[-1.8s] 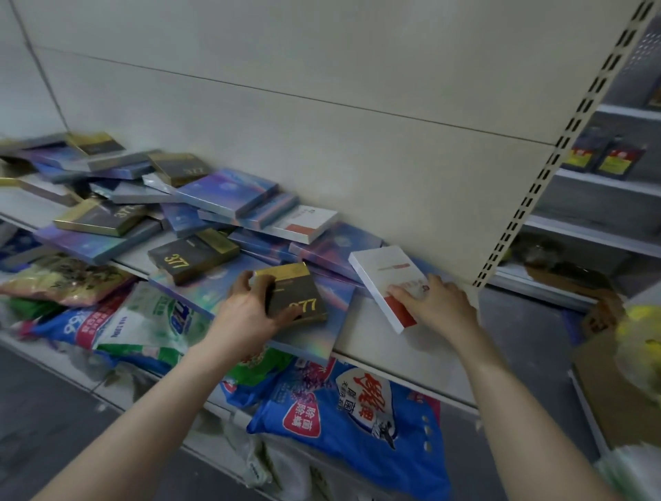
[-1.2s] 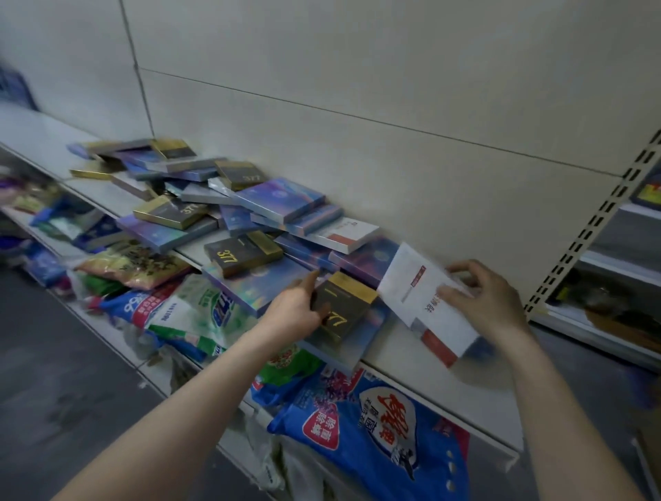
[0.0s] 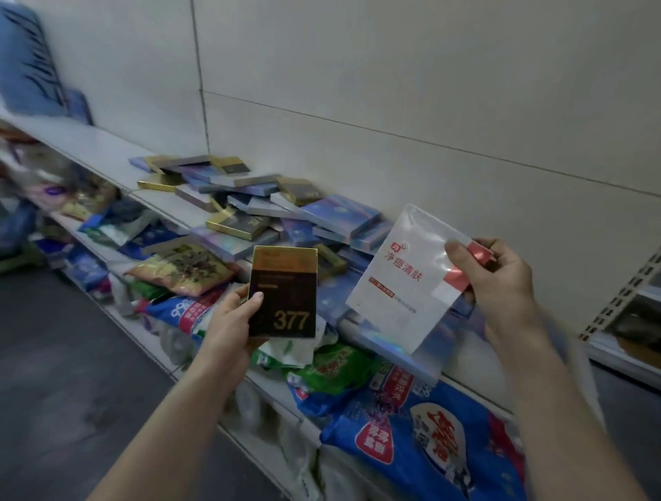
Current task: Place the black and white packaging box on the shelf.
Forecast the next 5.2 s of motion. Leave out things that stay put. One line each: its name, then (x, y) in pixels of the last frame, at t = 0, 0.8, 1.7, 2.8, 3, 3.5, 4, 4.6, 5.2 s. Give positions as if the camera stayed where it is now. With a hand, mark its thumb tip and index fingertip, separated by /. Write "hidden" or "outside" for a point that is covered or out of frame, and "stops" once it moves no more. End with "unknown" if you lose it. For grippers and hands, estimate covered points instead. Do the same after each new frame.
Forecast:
black and gold 377 box: (283, 291) (32, 358) outside (94, 149) (106, 150) (107, 155) (109, 157) (115, 158) (120, 156)
white box with red corner: (415, 277) (70, 326) (16, 165) (87, 109) (93, 113) (101, 121) (105, 138) (88, 136) (113, 115)
left hand: (261, 294)/(268, 284) outside outside (45, 116)/(51, 116) (54, 116)/(62, 117) (56, 120)/(63, 120) (60, 121)/(66, 121) (64, 121)/(70, 122) (71, 120)/(77, 120)
right hand: (450, 244)/(461, 248) (96, 291)/(108, 295) (31, 152)/(40, 157) (102, 102)/(103, 98) (109, 106)/(110, 101) (113, 117)/(121, 109) (109, 131)/(128, 140) (97, 131)/(108, 136) (125, 114)/(131, 104)

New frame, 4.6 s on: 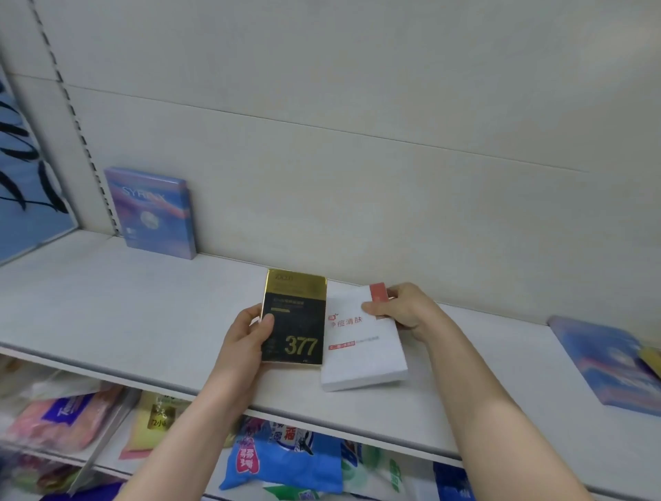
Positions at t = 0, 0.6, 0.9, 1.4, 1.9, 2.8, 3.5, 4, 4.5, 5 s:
black and gold 377 box: (294, 317) (300, 308) (305, 307) (308, 309) (340, 289) (344, 258) (344, 253) (339, 253) stops
white box with red corner: (360, 337) (424, 268) (423, 262) (429, 255) (429, 255) (429, 255) (424, 265) (412, 251) stops
black and gold 377 box: (652, 361) (652, 361) (652, 361) (652, 361) (652, 361) (652, 361) (652, 361) (652, 361) (652, 361) outside
left hand: (269, 315)/(273, 307) (280, 303)/(286, 294) (285, 300)/(290, 291) (288, 306)/(294, 297) (317, 296)/(313, 267) (314, 287)/(315, 262) (338, 283)/(348, 265) (518, 367)/(531, 340) (646, 413)/(623, 375) outside
right hand: (362, 309)/(379, 309) (453, 257)/(464, 228) (455, 253)/(464, 225) (409, 263)/(408, 252) (358, 266)/(352, 250) (370, 260)/(356, 232) (446, 276)/(449, 250) (639, 419)/(651, 399) outside outside

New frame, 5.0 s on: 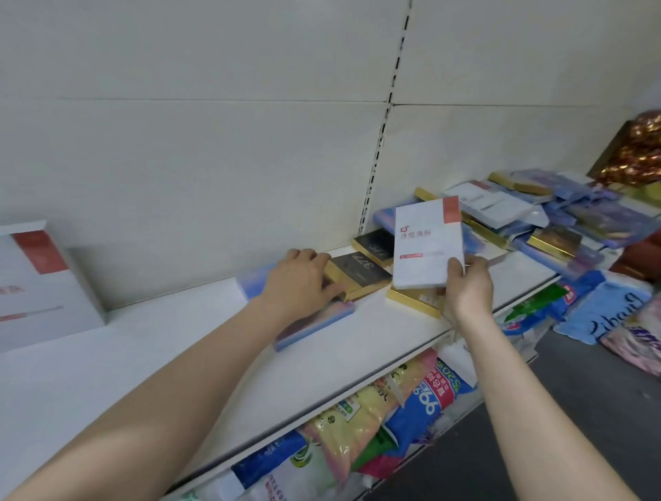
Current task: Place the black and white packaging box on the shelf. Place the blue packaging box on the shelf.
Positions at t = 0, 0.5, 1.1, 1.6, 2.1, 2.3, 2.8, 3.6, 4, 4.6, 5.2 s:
black and gold 377 box: (356, 274) (351, 243) (171, 447) outside outside outside outside outside outside outside outside
white box with red corner: (428, 243) (446, 261) (320, 307) (165, 337) (78, 294) (79, 285) (45, 289) stops
left hand: (344, 283)/(324, 259) (342, 237)/(333, 227) (158, 495)/(119, 474) outside outside outside outside outside outside outside outside
right hand: (457, 259)/(464, 260) (477, 267)/(478, 265) (362, 313)/(350, 305) (179, 351)/(178, 341) (68, 302)/(77, 279) (70, 288)/(84, 268) (27, 284)/(37, 247) outside outside outside (20, 481)/(51, 424)

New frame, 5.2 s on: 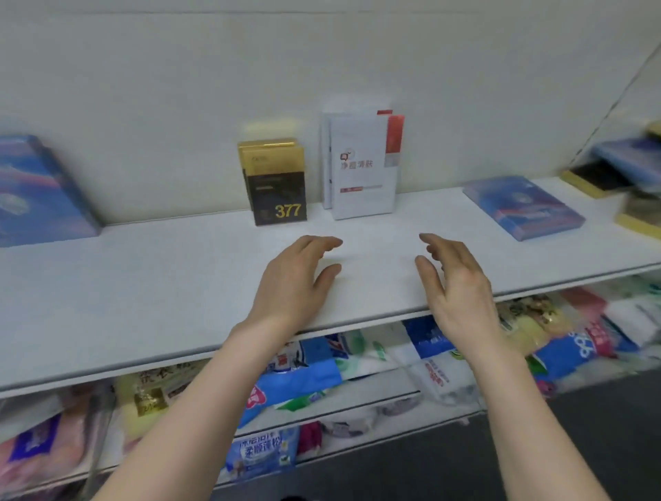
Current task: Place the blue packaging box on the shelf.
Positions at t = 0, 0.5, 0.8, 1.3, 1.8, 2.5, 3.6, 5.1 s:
blue holographic SYRINX box: (632, 157) (632, 157) (632, 157) (638, 163) (609, 198) (605, 202) (605, 212) (598, 279)
blue holographic SYRINX box: hidden hidden outside outside outside outside (601, 195) (638, 177)
left hand: (336, 262)/(340, 240) (619, 294)/(620, 271) outside outside (618, 218)/(644, 185) (642, 204)/(584, 184) (629, 161)/(603, 145) (594, 294)/(576, 293)
right hand: (424, 257)/(423, 235) outside outside outside outside outside (638, 178)/(633, 167) (658, 184)/outside

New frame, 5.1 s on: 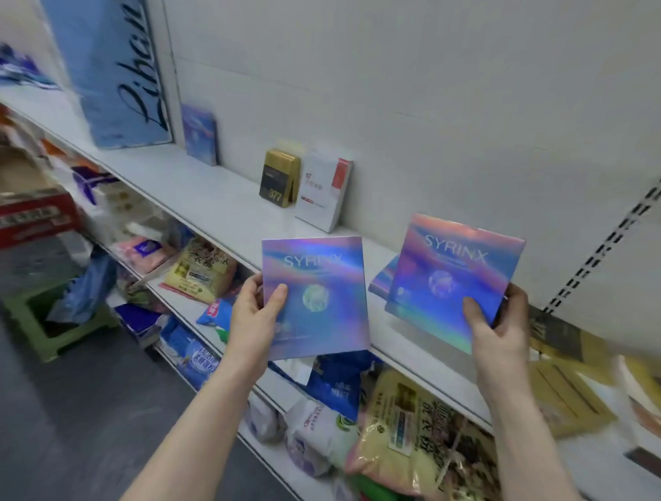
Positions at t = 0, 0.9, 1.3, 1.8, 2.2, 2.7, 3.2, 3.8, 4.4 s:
blue holographic SYRINX box: (315, 296) (127, 201) (134, 155) (160, 147) (167, 151) (184, 139) (196, 139) stops
blue holographic SYRINX box: (452, 282) (213, 175) (217, 156) (235, 149) stops
left hand: (286, 286)/(280, 279) (93, 189)/(95, 183) (105, 141)/(105, 137) (138, 134)/(140, 131) (149, 136)/(154, 134) (158, 150)/(165, 138) (169, 154)/(176, 140) (161, 159)/(172, 150) (244, 279)/(261, 271)
right hand: (468, 300)/(484, 282) (230, 179)/(231, 169) (228, 155)/(234, 150) (243, 155)/(260, 144) (179, 124)/(187, 118) (191, 119)/(196, 113) (204, 127)/(206, 115) (189, 164)/(202, 156) (263, 355)/(286, 351)

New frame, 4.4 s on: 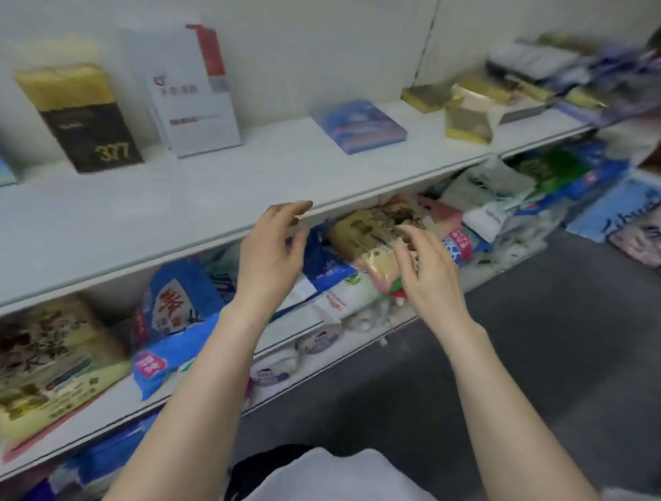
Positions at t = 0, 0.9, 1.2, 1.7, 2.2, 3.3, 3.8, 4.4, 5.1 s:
blue holographic SYRINX box: (358, 126) (385, 95) (419, 88) (431, 123) (498, 108) (468, 122) (494, 117) (337, 274) outside
black and gold 377 box: (468, 124) (468, 111) (442, 109) (471, 101) (470, 90) (466, 101) (458, 99) (353, 180) (105, 136)
left hand: (303, 229)/(311, 205) (409, 133)/(389, 112) (423, 133)/(393, 106) (401, 150)/(347, 110) (468, 173)/(429, 138) (416, 143)/(370, 136) (430, 140)/(401, 145) (240, 294)/(237, 299) outside
right hand: (400, 247)/(399, 231) (447, 114)/(461, 111) (440, 133)/(422, 115) (472, 84)/(470, 97) (467, 106)/(479, 91) (469, 93)/(472, 105) (461, 112)/(456, 93) (358, 172)/(350, 157) (111, 104)/(107, 73)

